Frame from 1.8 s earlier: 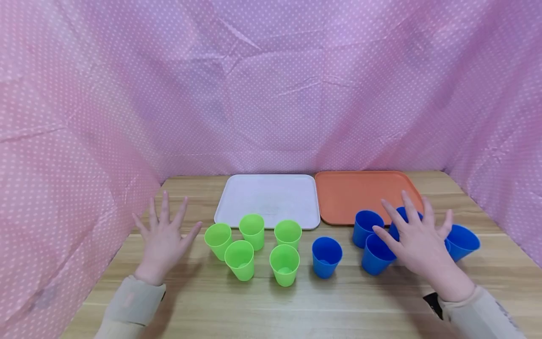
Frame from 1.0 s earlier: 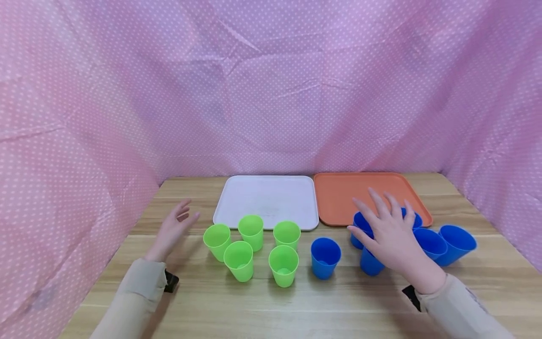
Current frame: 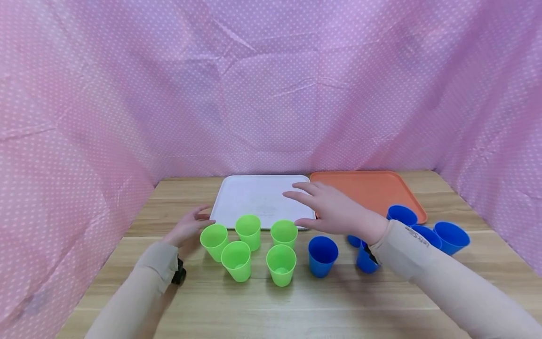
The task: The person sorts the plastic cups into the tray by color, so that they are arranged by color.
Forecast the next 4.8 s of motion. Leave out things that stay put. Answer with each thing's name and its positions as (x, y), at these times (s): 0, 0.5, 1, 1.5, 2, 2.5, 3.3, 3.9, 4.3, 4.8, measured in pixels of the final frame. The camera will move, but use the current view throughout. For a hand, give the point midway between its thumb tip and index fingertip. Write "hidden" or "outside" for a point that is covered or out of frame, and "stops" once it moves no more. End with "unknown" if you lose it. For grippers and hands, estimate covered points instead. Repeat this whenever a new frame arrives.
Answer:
green plastic cup: (284, 234) (284, 234) (284, 234) (282, 236) (281, 236) (282, 231) (275, 199) (251, 183) (247, 187) (248, 189)
right hand: (289, 211) (277, 222) (279, 235) (277, 243) (278, 243) (278, 233) (271, 197) (247, 181) (243, 186) (240, 187)

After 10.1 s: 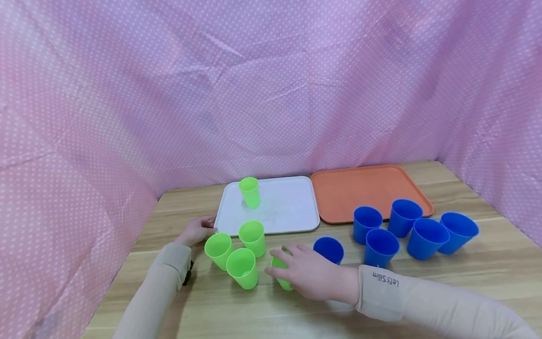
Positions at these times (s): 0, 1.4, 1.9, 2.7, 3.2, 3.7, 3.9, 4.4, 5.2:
green plastic cup: (281, 271) (274, 237) (280, 196) (274, 176) (274, 182) (273, 190) stops
right hand: (277, 282) (269, 245) (273, 198) (268, 175) (268, 182) (266, 189) (266, 189) (266, 189) (258, 185)

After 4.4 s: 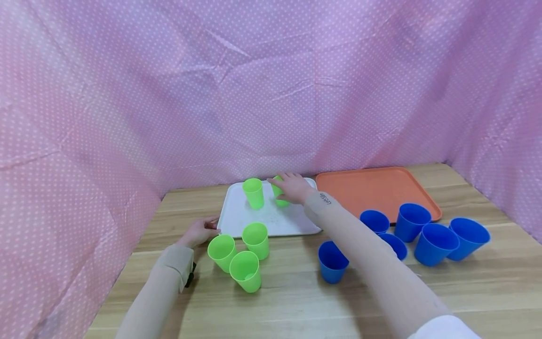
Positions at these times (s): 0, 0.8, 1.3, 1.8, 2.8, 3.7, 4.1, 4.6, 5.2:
right hand: (270, 190) (262, 186) (260, 184) (261, 187) (242, 229) (244, 247) (246, 248) (247, 248) (251, 249)

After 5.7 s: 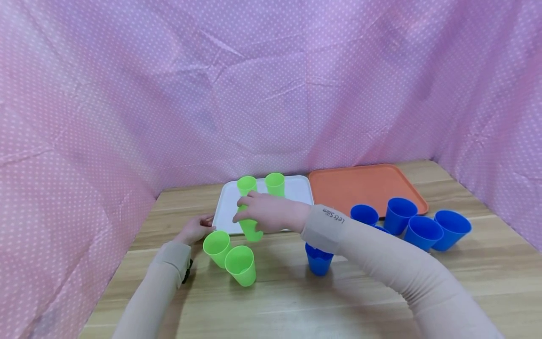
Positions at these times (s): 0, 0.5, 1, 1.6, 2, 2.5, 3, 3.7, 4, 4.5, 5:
green plastic cup: (250, 223) (265, 199) (287, 187) (298, 189) (297, 188) (296, 187) stops
right hand: (243, 229) (258, 202) (283, 184) (293, 185) (291, 185) (289, 182) (287, 183) (284, 174) (279, 168) (269, 170) (249, 196)

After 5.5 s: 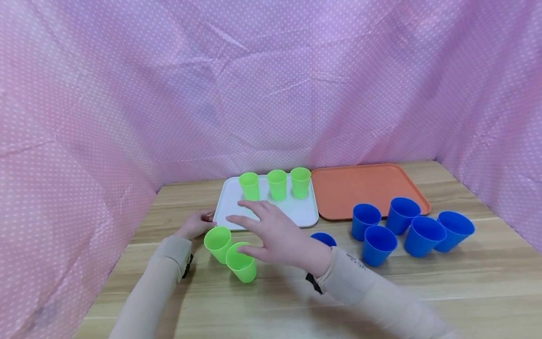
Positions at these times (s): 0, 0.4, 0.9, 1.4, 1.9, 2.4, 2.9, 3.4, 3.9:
green plastic cup: (241, 262) (241, 262) (241, 262) (241, 262) (237, 259) (238, 260) (236, 257) (224, 241) (234, 191)
right hand: (229, 237) (218, 253) (218, 263) (218, 266) (220, 268) (223, 271) (222, 269) (213, 249) (218, 194)

